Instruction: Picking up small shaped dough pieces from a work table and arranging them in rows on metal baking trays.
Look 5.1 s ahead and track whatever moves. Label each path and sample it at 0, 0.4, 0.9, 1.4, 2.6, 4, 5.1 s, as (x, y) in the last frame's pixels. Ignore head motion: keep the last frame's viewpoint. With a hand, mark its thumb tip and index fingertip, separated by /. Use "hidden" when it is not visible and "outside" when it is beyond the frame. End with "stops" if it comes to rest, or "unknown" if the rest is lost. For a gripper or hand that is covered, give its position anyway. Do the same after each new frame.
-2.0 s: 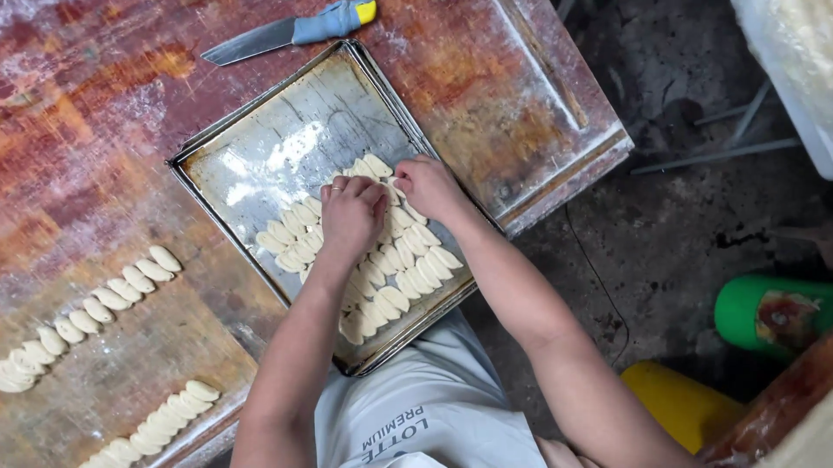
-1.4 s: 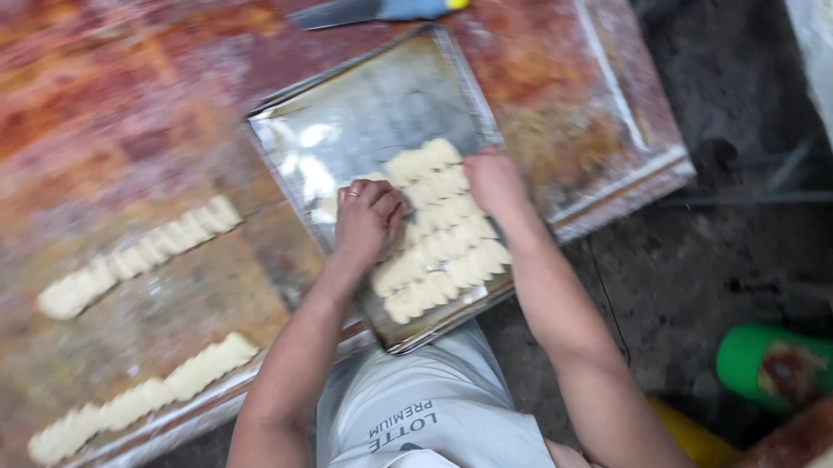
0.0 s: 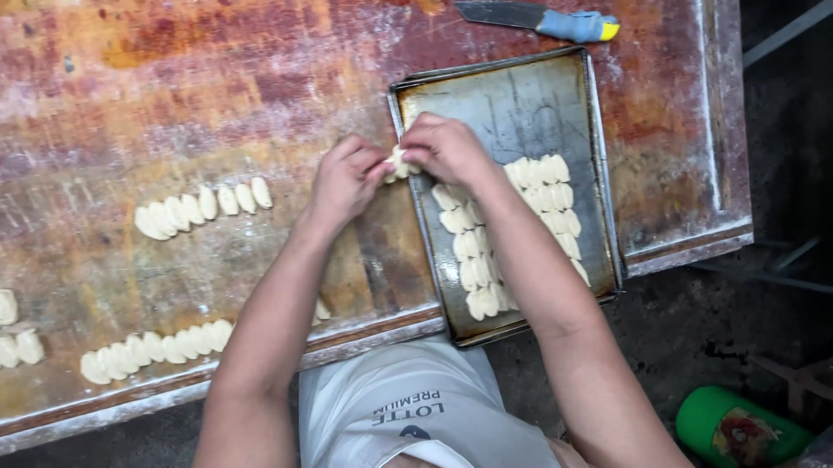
bunch of oval dough pieces: (400, 162) (459, 162) stops
bunch of oval dough pieces: (295, 320) (295, 320) (289, 322) (283, 323) (523, 151) stops
bunch of oval dough pieces: (236, 198) (236, 198) (236, 198) (236, 198) (236, 198) (306, 188) (445, 146)
left hand: (392, 166)/(389, 158) (442, 164)/(442, 153) (322, 251)/(316, 242) (286, 310)/(285, 298) (495, 148)/(493, 135) (300, 190)/(295, 187) (149, 221)/(138, 207)
right hand: (398, 155)/(401, 151) (465, 149)/(461, 149) (367, 262)/(356, 246) (294, 316)/(293, 302) (536, 120)/(527, 111) (308, 184)/(317, 182) (204, 218)/(198, 205)

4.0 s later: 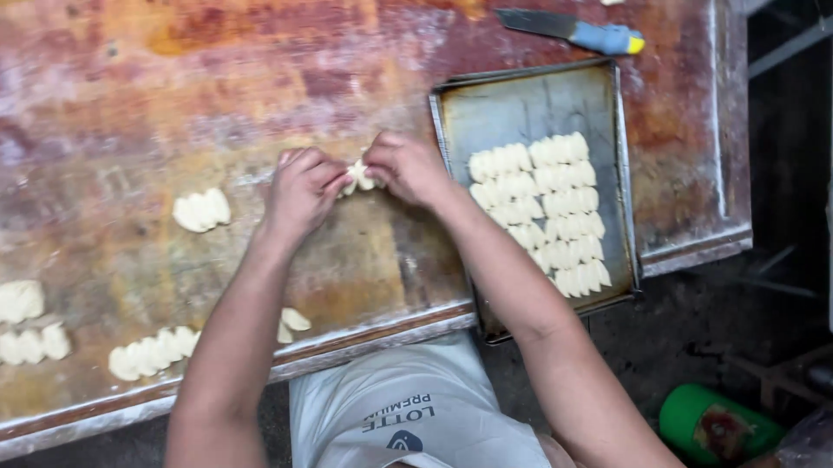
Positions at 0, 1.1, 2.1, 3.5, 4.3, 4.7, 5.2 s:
bunch of oval dough pieces: (358, 175) (355, 148) stops
bunch of oval dough pieces: (202, 209) (231, 202) (321, 242) (326, 241) (487, 119) (466, 136) (442, 106)
left hand: (353, 177)/(346, 174) (192, 205)/(180, 190) (272, 265)/(269, 258) (270, 283)/(270, 271) (556, 109)/(549, 107) (549, 114)/(539, 117) (460, 217)/(446, 218)
right hand: (359, 172)/(367, 170) (249, 204)/(242, 190) (272, 262)/(270, 251) (304, 282)/(298, 270) (570, 109)/(567, 99) (575, 108)/(563, 104) (602, 127)/(596, 109)

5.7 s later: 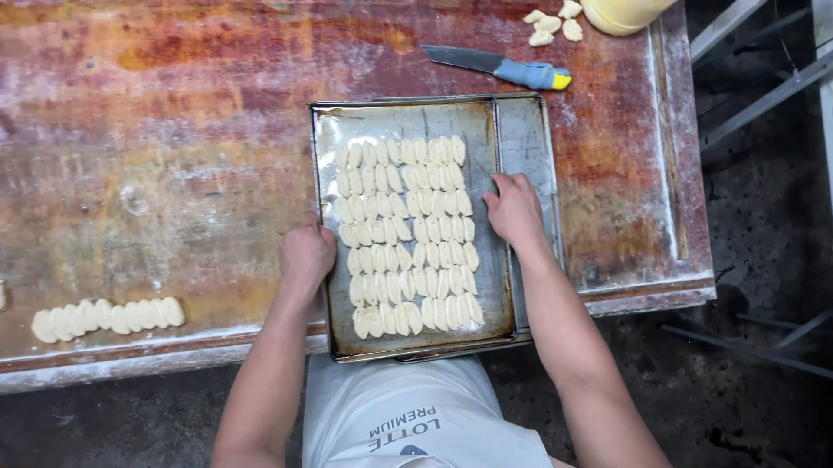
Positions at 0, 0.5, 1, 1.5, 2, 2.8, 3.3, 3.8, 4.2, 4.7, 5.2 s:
metal baking tray with browned edges: (413, 229) (344, 237) (315, 231) stops
bunch of oval dough pieces: (146, 315) (146, 315) (146, 315) (107, 330) (105, 251) (139, 119) outside stops
bunch of oval dough pieces: (72, 320) (72, 320) (72, 320) (72, 320) (72, 320) (72, 320) (90, 320) (91, 318) (77, 317) (304, 122) (326, 129)
left hand: (322, 229)/(318, 230) (251, 248)/(252, 246) (152, 247)/(159, 246) (133, 315)/(142, 302) (170, 246)/(174, 241) (204, 154)/(206, 139) (66, 313)/(78, 302) (74, 323)/(81, 309) (65, 319)/(65, 312) (298, 124)/(297, 118) (308, 133)/(309, 118)
right hand: (487, 195)/(493, 178) (440, 229)/(446, 224) (327, 224)/(337, 199) (146, 315)/(149, 303) (183, 247)/(189, 241) (268, 128)/(266, 115) (101, 318)/(100, 301) (95, 312)/(99, 303) (80, 308)/(89, 302) (316, 122)/(322, 118) (354, 134)/(350, 115)

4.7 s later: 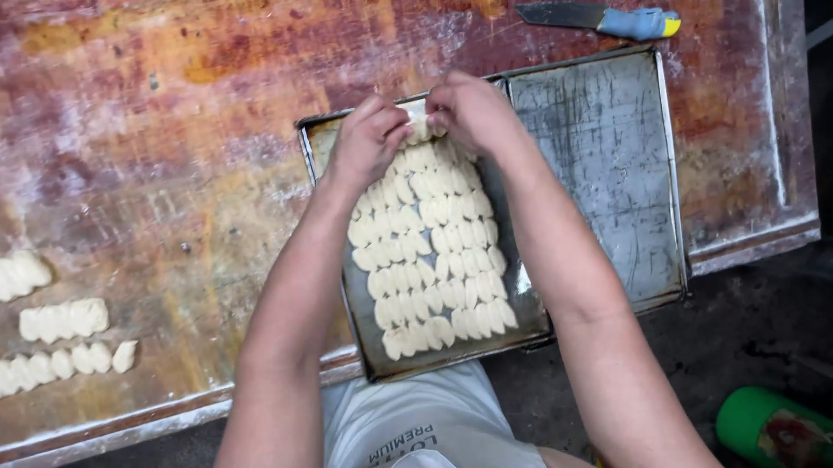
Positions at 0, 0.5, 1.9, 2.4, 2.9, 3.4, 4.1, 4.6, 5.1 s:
metal baking tray with browned edges: (427, 227) (427, 227) (284, 264) (272, 299) (299, 271) (298, 279) (296, 279) (311, 273) (343, 295)
shiny metal baking tray: (605, 182) (605, 182) (473, 187) (337, 309) (297, 268) (297, 272) (293, 278) (309, 275) (340, 302)
bunch of oval dough pieces: (418, 122) (434, 125) (258, 177) (258, 177) hidden hidden hidden hidden hidden
left hand: (412, 125)/(408, 118) (411, 131)/(407, 113) (198, 337)/(196, 334) (196, 349)/(197, 340) (214, 339)/(219, 339) (198, 351)/(212, 353) (217, 397)/(217, 373) (220, 390)/(229, 379) (231, 389)/(237, 367)
right hand: (426, 119)/(429, 113) (463, 125)/(453, 104) (590, 215)/(589, 209) (300, 424)/(278, 364) (381, 301)/(395, 270) (401, 288)/(411, 264) (397, 288)/(408, 267) (425, 302)/(433, 275) (439, 332)/(448, 309)

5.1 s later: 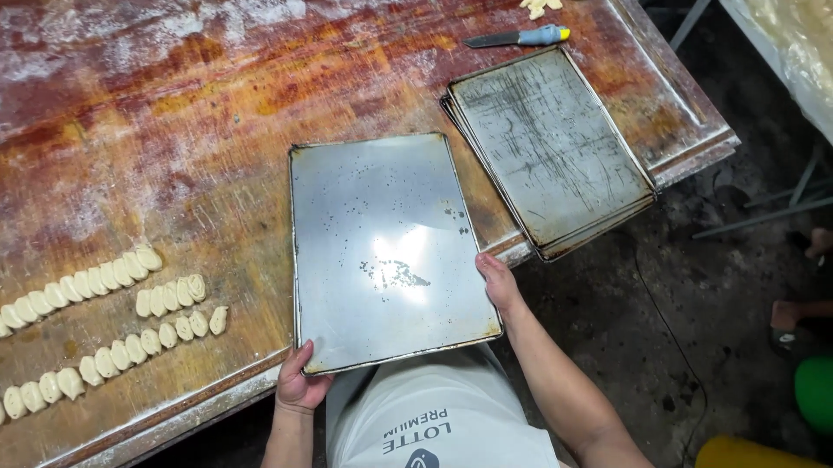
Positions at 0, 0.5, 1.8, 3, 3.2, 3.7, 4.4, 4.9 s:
metal baking tray with browned edges: (391, 254) (373, 175) hidden hidden hidden hidden hidden hidden
shiny metal baking tray: (391, 250) (372, 170) (365, 58) stops
scratched metal baking tray: (549, 146) (549, 146) (549, 146) (541, 141) (546, 148) (345, 208) (306, 200) (306, 200)
bunch of oval dough pieces: (171, 295) (171, 295) (171, 295) (171, 295) (171, 295) (171, 295) (171, 295) (187, 286)
left hand: (311, 344)/(313, 326) (312, 265)/(315, 252) (355, 156)/(348, 154) (513, 216)/(508, 226) (503, 209)/(503, 216) (294, 307)/(293, 313) (191, 308)/(180, 303) (185, 290)/(188, 286)
right hand: (476, 257)/(478, 252) (471, 165)/(459, 178) (406, 170)/(403, 168) (628, 155)/(631, 153) (622, 166)/(626, 167) (437, 217)/(446, 218) (332, 228)/(334, 210) (204, 276)/(202, 267)

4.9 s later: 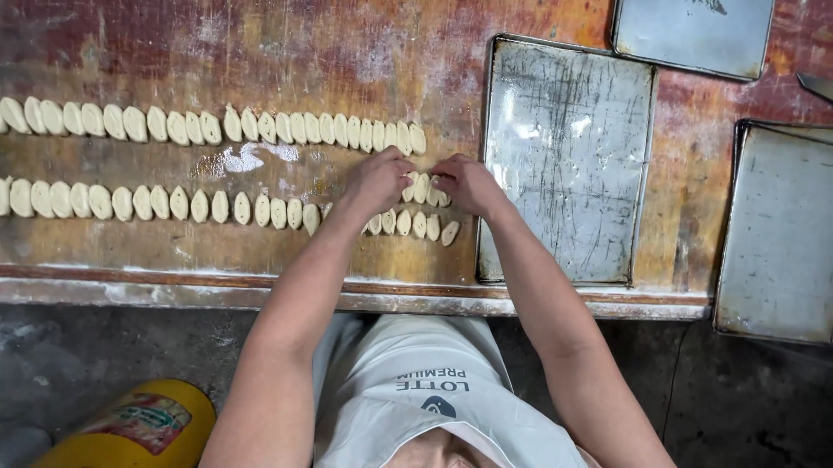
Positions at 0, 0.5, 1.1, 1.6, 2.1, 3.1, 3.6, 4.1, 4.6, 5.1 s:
bunch of oval dough pieces: (423, 189) (490, 226) (538, 253) (529, 254) (529, 254) (529, 254) (529, 254) (529, 254) hidden hidden
bunch of oval dough pieces: (419, 225) hidden hidden hidden (407, 221) (411, 225) (577, 245) (568, 250) (581, 248) (581, 248)
left hand: (409, 186)/(411, 182) (475, 224)/(475, 216) (504, 242)/(500, 234) (481, 225)/(484, 209) (374, 209)/(375, 198) (403, 219)/(403, 214) (575, 244)/(571, 237) (568, 245)/(560, 240) (376, 153)/(372, 143) (370, 139)/(370, 134)
right hand: (434, 183)/(432, 172) (488, 216)/(492, 211) (540, 247)/(536, 237) (540, 219)/(536, 208) (440, 225)/(431, 209) (415, 220)/(417, 213) (582, 239)/(585, 235) (578, 243)/(576, 241) (432, 152)/(431, 136) (383, 134)/(386, 130)

